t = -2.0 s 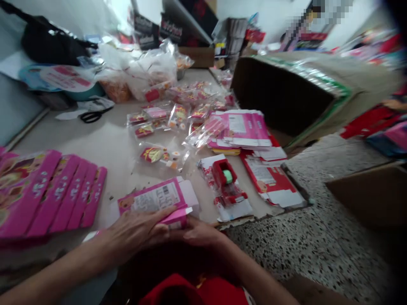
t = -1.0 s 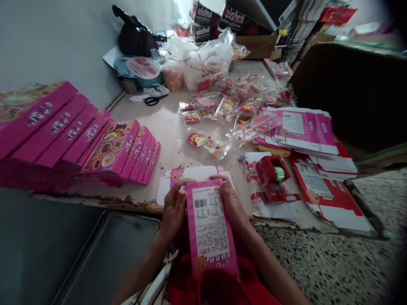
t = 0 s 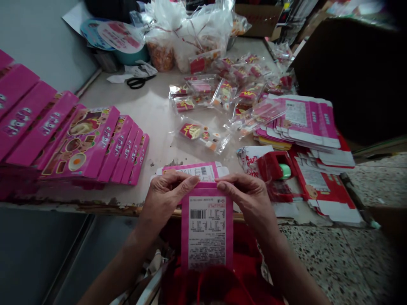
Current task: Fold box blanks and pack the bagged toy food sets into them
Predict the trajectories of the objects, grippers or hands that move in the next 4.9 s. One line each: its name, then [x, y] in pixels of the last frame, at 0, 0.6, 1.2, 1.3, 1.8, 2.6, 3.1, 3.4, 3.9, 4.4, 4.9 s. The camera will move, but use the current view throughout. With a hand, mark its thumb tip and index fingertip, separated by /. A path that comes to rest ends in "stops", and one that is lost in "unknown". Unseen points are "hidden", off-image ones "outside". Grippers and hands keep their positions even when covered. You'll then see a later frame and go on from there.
pink toy food box: [207, 229] [212, 218] [233, 243] [234, 241] [248, 266] [167, 204] [173, 176] [167, 178] [176, 187] [184, 189] [184, 177]
clear bag of toy food: [203, 136] [203, 136] [203, 136] [203, 136] [203, 136] [203, 136] [217, 131] [264, 201] [274, 265] [248, 226] [236, 188]
left hand: [197, 177]/[196, 185] [204, 173]/[196, 178] [244, 197]/[233, 199] [251, 195]/[237, 196] [278, 208]/[263, 211] [148, 221]/[143, 218] [197, 184]/[188, 149] [181, 201]/[169, 144] [182, 203]/[196, 156] [189, 205]/[212, 171] [190, 190]/[209, 151]
right hand: [219, 185]/[220, 185] [300, 188]/[293, 190] [303, 210]/[299, 216] [298, 206]/[297, 212] [300, 244]/[281, 211] [202, 136]/[205, 124] [210, 131]/[213, 124] [270, 198]/[249, 134] [262, 243]/[240, 227] [236, 210]/[239, 189] [240, 185]/[239, 184]

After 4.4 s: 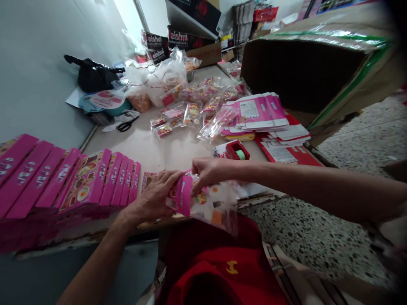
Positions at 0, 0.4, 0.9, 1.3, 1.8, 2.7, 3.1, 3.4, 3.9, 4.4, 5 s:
pink toy food box: [165, 193] [168, 184] [165, 163] [167, 159] [163, 162] [166, 163] [166, 164] [159, 174] [202, 221] [213, 227] [224, 229]
clear bag of toy food: [211, 203] [197, 178] hidden hidden hidden hidden hidden hidden hidden hidden hidden
left hand: [175, 207]/[183, 173] [173, 194]/[175, 159] [139, 150]/[146, 143] [143, 149]/[135, 141] [134, 153]/[128, 147] [139, 150]/[137, 148] [149, 160]/[141, 154] [136, 152]/[134, 152] [193, 188]/[193, 190] [212, 190]/[211, 194] [223, 181]/[232, 196]
right hand: [196, 193]/[197, 178] [190, 173]/[195, 174] [154, 145]/[158, 127] [158, 141]/[159, 135] [155, 142]/[148, 131] [151, 145]/[147, 143] [156, 153]/[147, 150] [219, 143]/[222, 121] [245, 164]/[250, 169] [255, 182]/[260, 188] [249, 199]/[251, 205]

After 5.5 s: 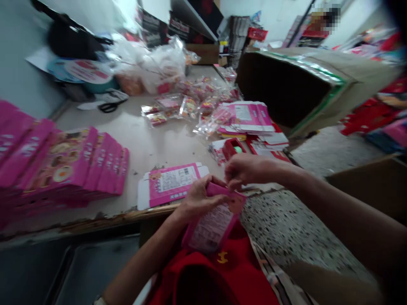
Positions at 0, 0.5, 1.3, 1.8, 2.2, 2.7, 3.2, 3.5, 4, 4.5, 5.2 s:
pink toy food box: [213, 220] [187, 190] [51, 156] stops
pink toy food box: [174, 182] [176, 182] [178, 181] [186, 167] [189, 187] [184, 175] [189, 160] [190, 155] [196, 197] [206, 215] [187, 195]
left hand: [236, 200]/[226, 190] [170, 206]/[181, 180] [180, 190]/[176, 170] [192, 171]/[181, 171] [194, 197]/[203, 189] [198, 171]/[185, 181] [197, 170]/[198, 161] [199, 152]/[185, 156] [177, 173]/[166, 162] [186, 173]/[178, 164] [178, 169]/[178, 175]
right hand: [233, 191]/[236, 190] [221, 173]/[215, 185] [200, 203]/[202, 208] [198, 173]/[204, 165] [203, 204]/[192, 193] [197, 174]/[189, 175] [194, 177]/[187, 172] [198, 169]/[201, 161] [195, 177]/[196, 155] [208, 170]/[205, 161] [192, 169]/[192, 169]

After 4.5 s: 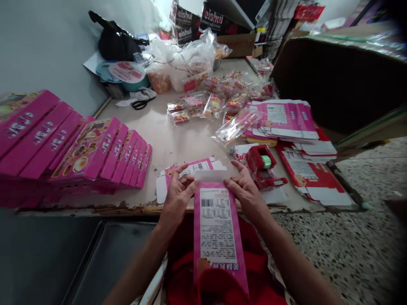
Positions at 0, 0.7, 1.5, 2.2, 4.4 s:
pink toy food box: [217, 233] [203, 219] [215, 206] [231, 224] [162, 148]
clear bag of toy food: [181, 117] [181, 117] [181, 117] [181, 117] [193, 123]
left hand: [201, 180]/[193, 168] [192, 176]/[192, 181] [216, 176]/[209, 176] [258, 180]/[248, 189] [177, 161]/[152, 127]
right hand: [224, 179]/[222, 168] [207, 177]/[207, 177] [282, 175]/[286, 181] [303, 194]/[305, 201] [184, 115]/[185, 113]

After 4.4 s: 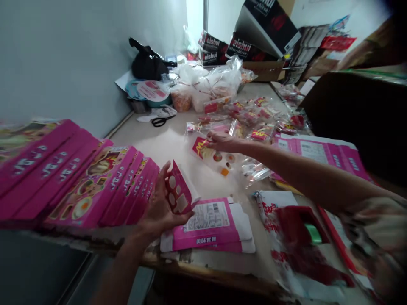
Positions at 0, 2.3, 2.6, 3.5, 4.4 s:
pink toy food box: [179, 191] [203, 206] [208, 208] [201, 206] [193, 179]
clear bag of toy food: [215, 157] hidden [295, 281] [260, 239] hidden
left hand: [194, 211]/[171, 165] [206, 223]/[226, 191] [203, 219]/[227, 191] [202, 218]/[222, 189] [183, 167]/[178, 154]

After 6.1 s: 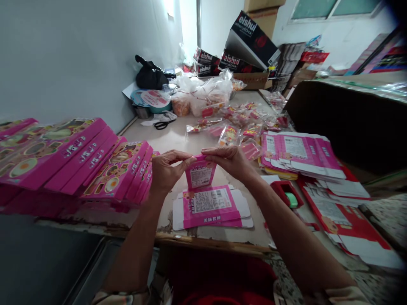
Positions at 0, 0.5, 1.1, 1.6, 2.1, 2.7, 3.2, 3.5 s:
pink toy food box: [200, 172] [200, 169] [201, 171] [243, 264] [246, 271] [243, 272] [248, 277] [244, 271]
left hand: [195, 161]/[192, 157] [194, 164]/[192, 158] [195, 165]/[189, 160] [241, 227]/[231, 218] [245, 232]/[235, 226] [249, 232]/[253, 230] [260, 235]/[262, 240] [264, 245]/[257, 236]
right hand: [205, 158]/[201, 153] [208, 157]/[201, 151] [219, 173]/[214, 146] [312, 222]/[305, 224] [330, 248]/[328, 254] [328, 261]/[329, 268] [265, 232]/[274, 243] [260, 232]/[267, 242]

